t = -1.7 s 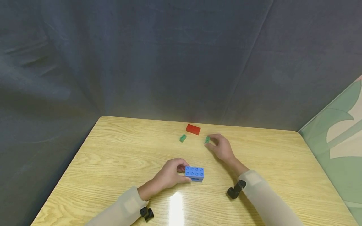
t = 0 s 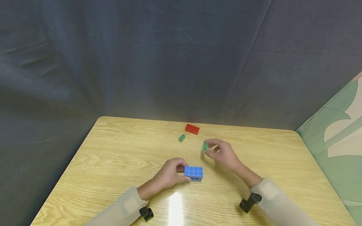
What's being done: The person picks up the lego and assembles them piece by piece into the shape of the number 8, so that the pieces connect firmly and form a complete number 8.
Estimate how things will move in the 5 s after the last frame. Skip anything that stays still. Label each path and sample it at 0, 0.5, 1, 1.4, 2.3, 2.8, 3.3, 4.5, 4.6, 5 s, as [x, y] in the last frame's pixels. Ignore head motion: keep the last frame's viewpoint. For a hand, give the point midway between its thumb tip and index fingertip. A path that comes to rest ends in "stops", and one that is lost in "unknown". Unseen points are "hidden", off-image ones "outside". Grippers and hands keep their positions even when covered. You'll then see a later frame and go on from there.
small green lego brick: [205, 146] [204, 153] [203, 163] [202, 167] stops
left hand: [194, 175] [194, 175] [194, 175] [194, 175] [194, 175] [194, 175] [194, 175] [194, 175] [195, 173] [193, 159]
right hand: [208, 148] [207, 155] [206, 165] [205, 169] [204, 171] stops

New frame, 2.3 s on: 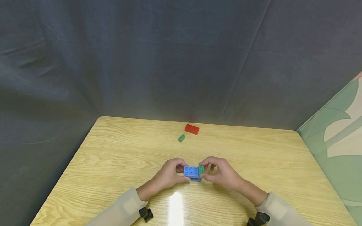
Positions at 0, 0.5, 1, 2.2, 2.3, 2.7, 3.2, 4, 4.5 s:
left hand: [194, 175] [194, 175] [194, 175] [194, 175] [194, 174] [193, 159] [192, 149] [190, 139] [189, 139]

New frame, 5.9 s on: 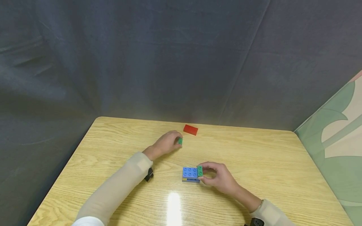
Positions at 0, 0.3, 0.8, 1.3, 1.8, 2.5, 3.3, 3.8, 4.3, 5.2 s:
small green lego brick: [180, 141] [179, 141] [180, 139] [181, 143] [184, 150] [184, 159] [186, 168] stops
left hand: [186, 142] [185, 141] [186, 141] [188, 145] [190, 152] [191, 161] [193, 170] [193, 171] stops

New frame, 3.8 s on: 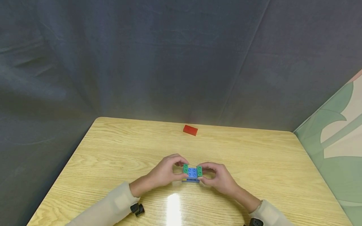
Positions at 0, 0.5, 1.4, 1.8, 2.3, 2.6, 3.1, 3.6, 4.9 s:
right hand: [201, 174] [201, 174] [201, 173] [202, 173] [202, 173] [202, 173] [201, 173] [203, 164] [199, 136]

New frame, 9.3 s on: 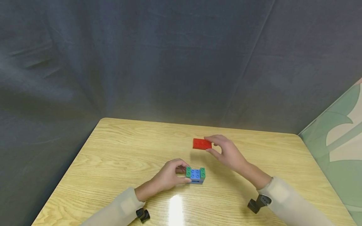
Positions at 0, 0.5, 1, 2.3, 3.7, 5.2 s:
red lego brick: [202, 144] [202, 153] [199, 164] [197, 170] stops
right hand: [209, 145] [210, 154] [207, 164] [203, 171] stops

